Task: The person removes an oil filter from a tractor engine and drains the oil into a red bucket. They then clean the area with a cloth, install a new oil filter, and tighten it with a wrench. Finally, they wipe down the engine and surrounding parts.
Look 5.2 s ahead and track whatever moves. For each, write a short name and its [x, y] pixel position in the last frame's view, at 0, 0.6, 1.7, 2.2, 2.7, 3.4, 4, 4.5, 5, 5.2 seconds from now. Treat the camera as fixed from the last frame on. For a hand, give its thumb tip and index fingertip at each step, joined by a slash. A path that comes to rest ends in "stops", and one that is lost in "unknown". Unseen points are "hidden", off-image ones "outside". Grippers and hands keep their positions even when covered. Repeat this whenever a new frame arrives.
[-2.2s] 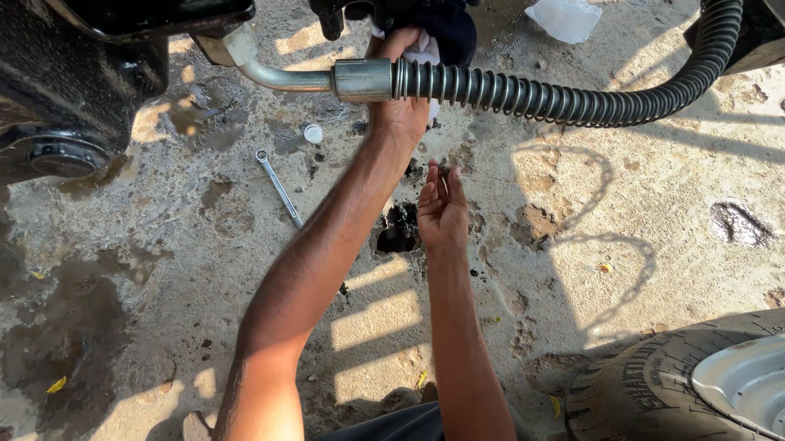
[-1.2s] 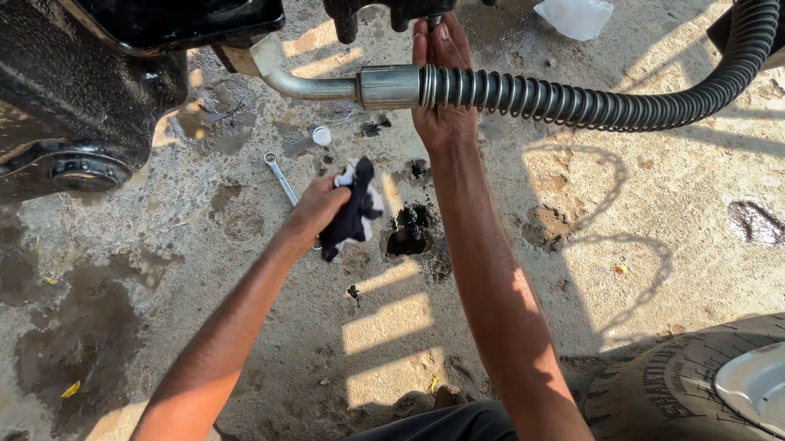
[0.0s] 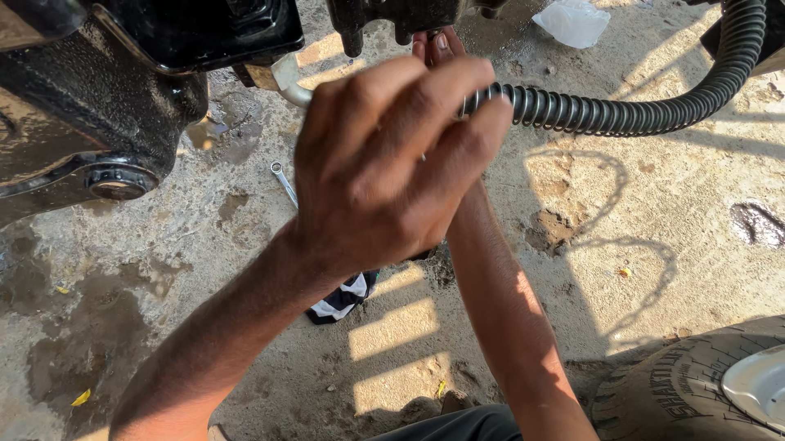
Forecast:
left hand: [461, 114]/[477, 86] [458, 78]/[464, 19] [443, 75]/[454, 41] [453, 71]/[458, 40] [448, 77]/[457, 15] [450, 84]/[459, 54] [441, 93]/[455, 31] [442, 91]/[458, 28] [452, 84]/[454, 45] [446, 83]/[454, 55]
right hand: [455, 51]/[444, 32] [443, 60]/[422, 53] [439, 58]/[420, 43] [439, 56]/[417, 46] [438, 60]/[416, 54] [442, 54]/[421, 46] [449, 61]/[427, 54] [449, 57]/[427, 48] [448, 52]/[427, 41] [447, 49]/[426, 38]

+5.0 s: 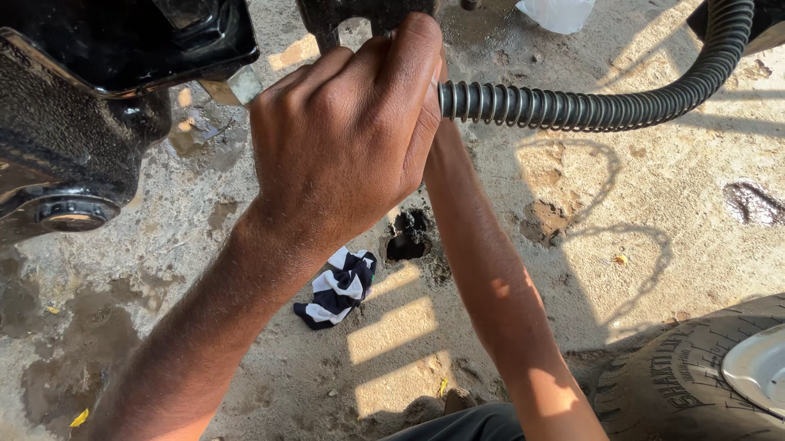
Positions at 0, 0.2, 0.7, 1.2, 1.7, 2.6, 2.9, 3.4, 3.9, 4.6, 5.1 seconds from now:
navy, white and green cloth: [336, 289] [336, 289] [336, 289] [336, 289] [336, 289] [336, 289] [336, 289] [331, 286] [346, 215] [404, 69] [301, 181]
left hand: [431, 73]/[431, 32] [426, 73]/[432, 43] [428, 70]/[426, 34] [436, 65]/[432, 21] [422, 66]/[422, 14] [425, 60]/[427, 30] [422, 87]/[423, 46] [410, 102]/[425, 34] [335, 230]/[321, 192] [385, 105]/[395, 93] [273, 168]/[277, 156]
right hand: [431, 40]/[409, 30] [430, 37]/[408, 27] [430, 37]/[407, 26] [435, 31]/[412, 19] [433, 37]/[411, 22] [429, 33]/[408, 17] [427, 35]/[405, 20] [336, 301]/[331, 290] [354, 184]/[340, 175] [430, 27]/[425, 18] [318, 193]/[298, 181]

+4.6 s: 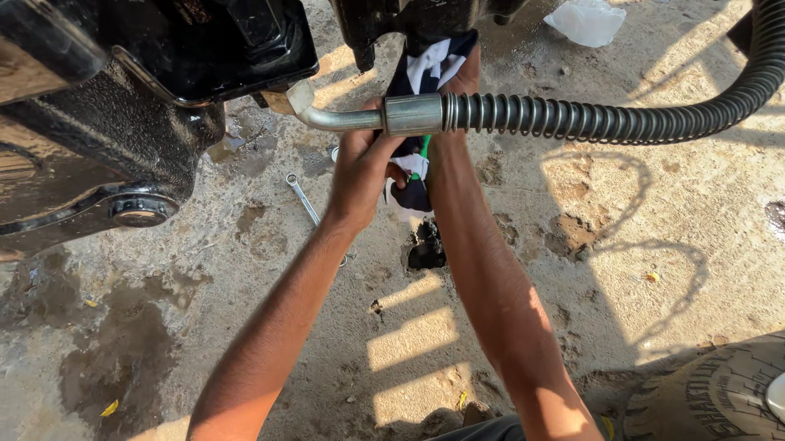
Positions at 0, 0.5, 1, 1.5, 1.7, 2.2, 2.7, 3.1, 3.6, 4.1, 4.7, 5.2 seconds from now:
navy, white and green cloth: [423, 86] [320, 190] [293, 274] [289, 266] [307, 267] [325, 286] stops
silver ring wrench: [312, 212] [312, 212] [312, 212] [301, 265] [364, 233] [382, 41] [406, 44] [345, 305] [397, 58] [259, 121] [257, 127] [350, 99]
left hand: [405, 122]/[414, 109] [293, 177]/[297, 165] [344, 261]/[331, 251] [272, 205]/[279, 204] [296, 228]/[281, 210] [418, 119]/[418, 45] [454, 119]/[430, 63] [431, 143]/[427, 67] [449, 116]/[410, 66] [461, 103]/[430, 54] [458, 106]/[431, 49] [453, 106]/[423, 60]
right hand: [449, 42]/[445, 33] [336, 203]/[317, 191] [363, 241]/[357, 238] [326, 237]/[329, 236] [352, 189]/[348, 182] [350, 110]/[347, 97] [331, 125]/[323, 111] [355, 135]/[334, 123] [336, 132]/[332, 114] [277, 131]/[273, 113] [295, 119]/[281, 97] [294, 115]/[281, 100]

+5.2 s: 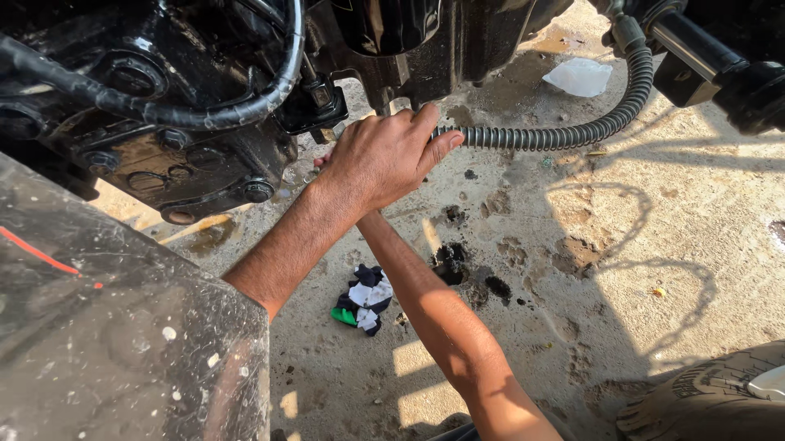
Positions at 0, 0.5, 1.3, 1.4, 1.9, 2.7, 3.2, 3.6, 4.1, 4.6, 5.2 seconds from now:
silver ring wrench: [365, 137] [414, 115] [380, 155] [381, 156] [416, 116] hidden hidden hidden [408, 118] [410, 120] [416, 123]
left hand: [449, 142]/[429, 114] [408, 95]/[373, 106] [408, 102]/[377, 111] [401, 109]/[371, 122] [399, 91]/[372, 97] [393, 94]/[373, 109] [403, 98]/[377, 113] [395, 96]/[376, 111] [398, 102]/[374, 117] [396, 98]/[373, 119] [397, 97]/[371, 109]
right hand: [339, 161]/[329, 151] [335, 135]/[330, 124] [323, 168]/[322, 164] [330, 173]/[325, 167] [352, 133]/[349, 124] [365, 140]/[351, 134] [337, 125]/[320, 116] [333, 127]/[316, 117] [328, 125]/[311, 114] [330, 130]/[313, 118] [373, 146]/[361, 137]

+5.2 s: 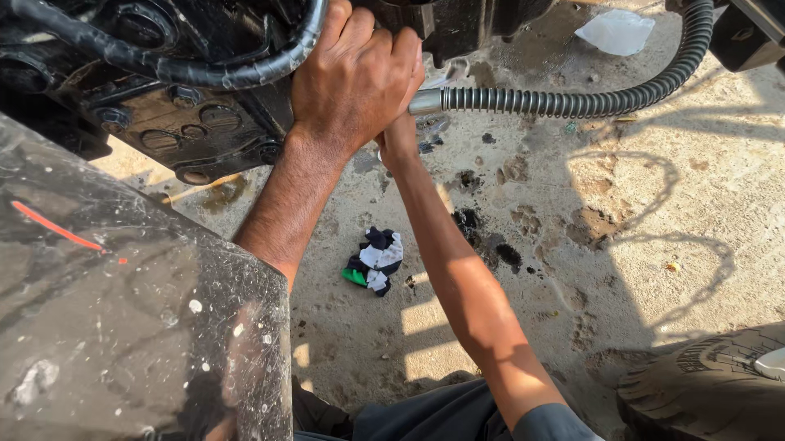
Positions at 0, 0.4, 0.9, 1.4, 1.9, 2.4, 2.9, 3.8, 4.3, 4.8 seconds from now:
silver ring wrench: [432, 76] [423, 76] [392, 108] [388, 115] [388, 112] [391, 118] [392, 117] [394, 122] [375, 139] [407, 97]
left hand: [415, 42]/[386, 56] [404, 37]/[386, 21] [420, 33]/[381, 54] [400, 34]/[366, 68] [398, 32]/[365, 60] [398, 37]/[369, 66] [390, 38]/[369, 70] [413, 46]/[385, 68] [418, 36]/[389, 52] [414, 42]/[402, 19]
right hand: [385, 101]/[372, 91] [381, 105]/[362, 104] [355, 126]/[355, 113] [338, 127]/[344, 129] [336, 122]/[346, 132] [337, 131]/[345, 137] [336, 131]/[347, 139] [400, 109]/[382, 111] [394, 91]/[389, 90] [360, 88]/[359, 85]

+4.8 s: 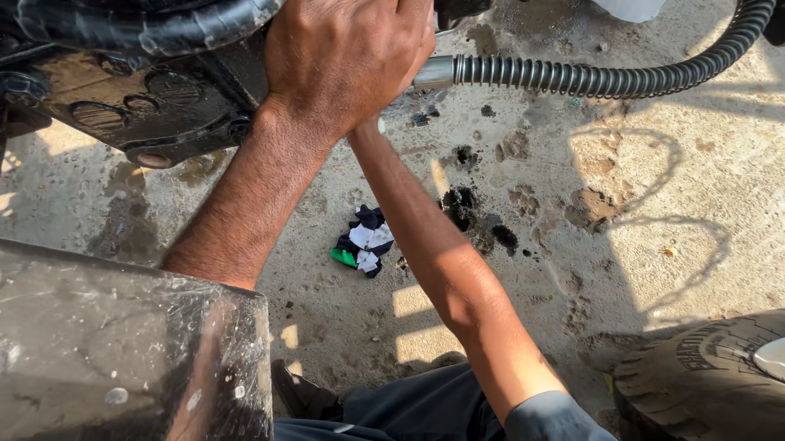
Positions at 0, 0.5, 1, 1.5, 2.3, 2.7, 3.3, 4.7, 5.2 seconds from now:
navy, white and green cloth: [364, 240] [364, 240] [364, 240] [364, 240] [364, 240] [364, 240] [364, 240] [434, 28] [465, 37]
silver ring wrench: [409, 70] [446, 23] [456, 30] [449, 34] [443, 22] [388, 106] [340, 177] [386, 269] [386, 269]
left hand: [412, 7]/outside [429, 2]/[393, 15] outside/[398, 23] [424, 6]/[391, 34] outside/[380, 26] [412, 41]/[390, 57] [416, 17]/[396, 20] unknown
right hand: [350, 55]/[349, 50] [335, 52]/[333, 45] [319, 41]/[314, 30] [320, 37]/[314, 26] [335, 45]/[325, 34] [318, 77]/[328, 52] [329, 171]/[327, 181] [442, 49]/[432, 53] [465, 11]/[457, 8]

